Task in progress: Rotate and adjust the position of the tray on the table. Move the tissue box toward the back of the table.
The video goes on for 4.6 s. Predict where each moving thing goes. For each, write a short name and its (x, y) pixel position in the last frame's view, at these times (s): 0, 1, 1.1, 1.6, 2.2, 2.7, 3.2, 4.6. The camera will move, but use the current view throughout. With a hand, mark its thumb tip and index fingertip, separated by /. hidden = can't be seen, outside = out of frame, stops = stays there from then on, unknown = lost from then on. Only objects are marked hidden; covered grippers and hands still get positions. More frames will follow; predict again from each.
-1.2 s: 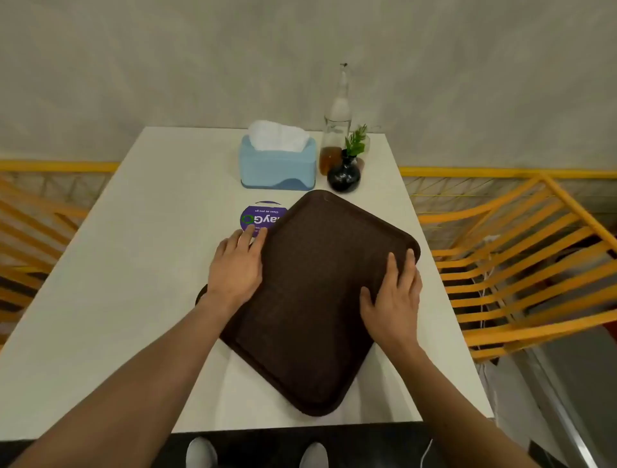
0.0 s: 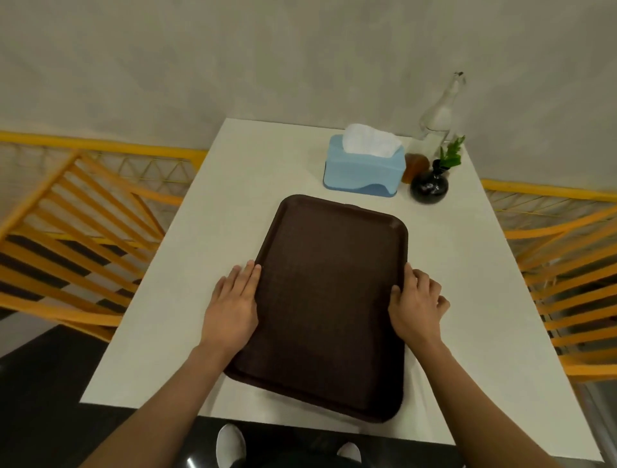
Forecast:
dark brown plastic tray: (325, 299) (240, 262) (241, 261) (248, 269) (244, 269) (243, 269) (241, 246) (241, 246)
left hand: (250, 297)/(254, 267) (155, 268)/(156, 243) (154, 267)/(156, 242) (160, 275)/(159, 249) (156, 278)/(157, 250) (156, 279)/(158, 251) (186, 252)/(180, 224) (352, 176)/(333, 156)
right hand: (397, 288)/(410, 268) (287, 284)/(308, 256) (287, 285)/(307, 257) (294, 295)/(312, 266) (284, 298)/(309, 269) (284, 297)/(309, 268) (307, 271)/(330, 251) (382, 186)/(396, 170)

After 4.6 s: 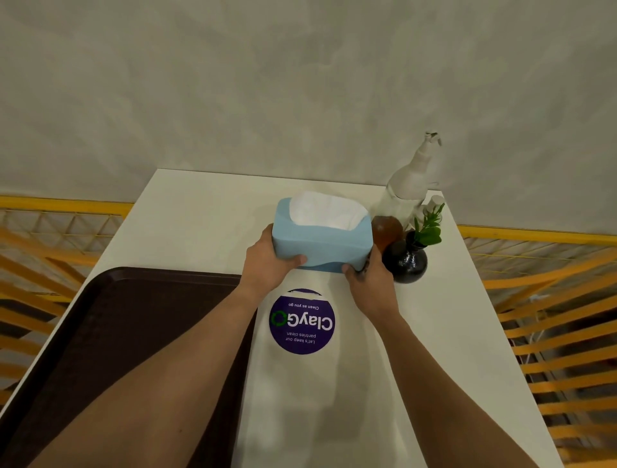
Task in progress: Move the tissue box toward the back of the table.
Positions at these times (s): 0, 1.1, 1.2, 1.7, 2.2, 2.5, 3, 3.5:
light blue tissue box: (322, 234) (185, 208) (174, 209) (166, 203) (175, 186) (182, 177) (183, 171) (184, 170)
left hand: (306, 256)/(282, 227) (156, 231)/(140, 199) (144, 232)/(128, 199) (138, 230)/(124, 198) (147, 212)/(132, 176) (156, 205)/(144, 185) (156, 198)/(147, 186) (155, 197)/(147, 186)
right hand: (345, 265)/(362, 241) (213, 240)/(235, 216) (199, 239)/(226, 216) (186, 226)/(213, 207) (192, 210)/(214, 191) (203, 204)/(221, 187) (207, 196)/(222, 188) (209, 196)/(223, 189)

